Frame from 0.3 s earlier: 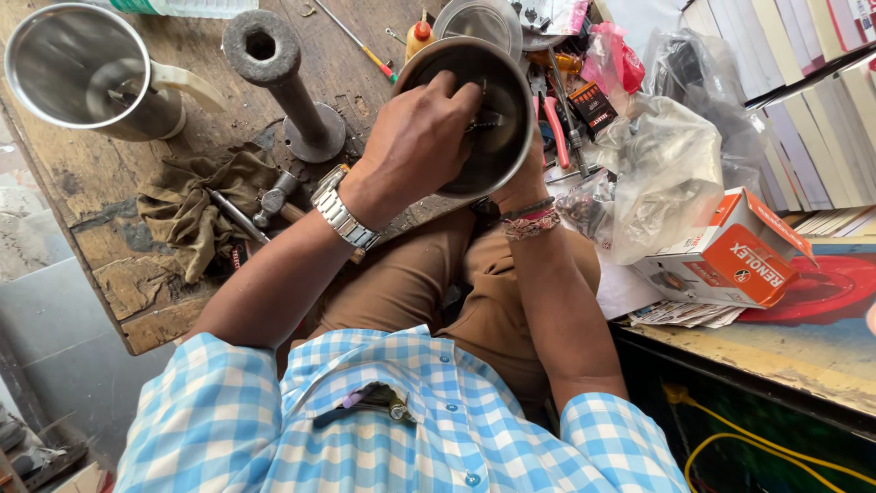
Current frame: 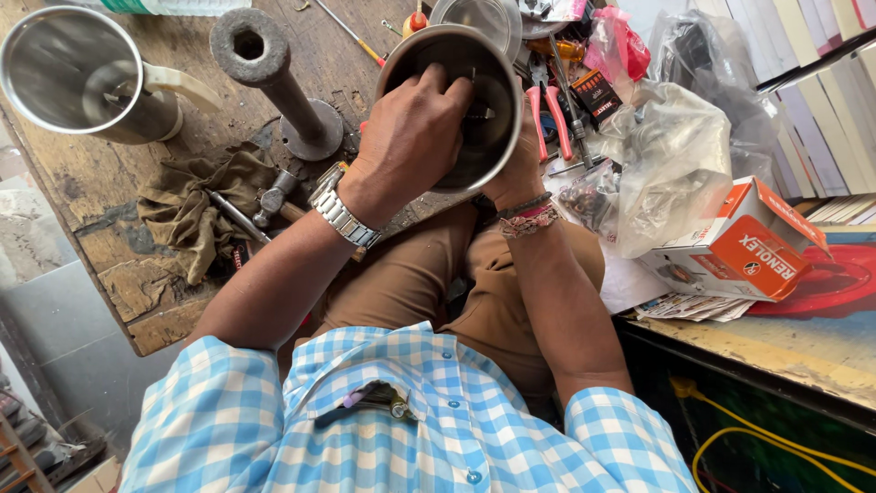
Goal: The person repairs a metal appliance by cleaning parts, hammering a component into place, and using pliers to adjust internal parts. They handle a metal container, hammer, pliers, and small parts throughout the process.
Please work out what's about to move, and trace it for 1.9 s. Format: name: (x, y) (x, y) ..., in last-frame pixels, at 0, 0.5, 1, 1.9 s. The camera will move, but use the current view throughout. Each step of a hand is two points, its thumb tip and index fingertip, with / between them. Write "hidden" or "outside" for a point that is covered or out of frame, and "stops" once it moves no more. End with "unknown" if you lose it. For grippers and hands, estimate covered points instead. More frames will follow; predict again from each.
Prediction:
steel mixer jar without handle: (452, 108) (434, 117) (408, 143) (508, 128)
left hand: (456, 124)/(457, 102) (443, 146)/(445, 137) (435, 175)/(436, 156) (277, 298)/(196, 217)
right hand: (518, 88)/(483, 73) (511, 92)/(469, 79) (486, 89)/(443, 86) (579, 114)/(550, 99)

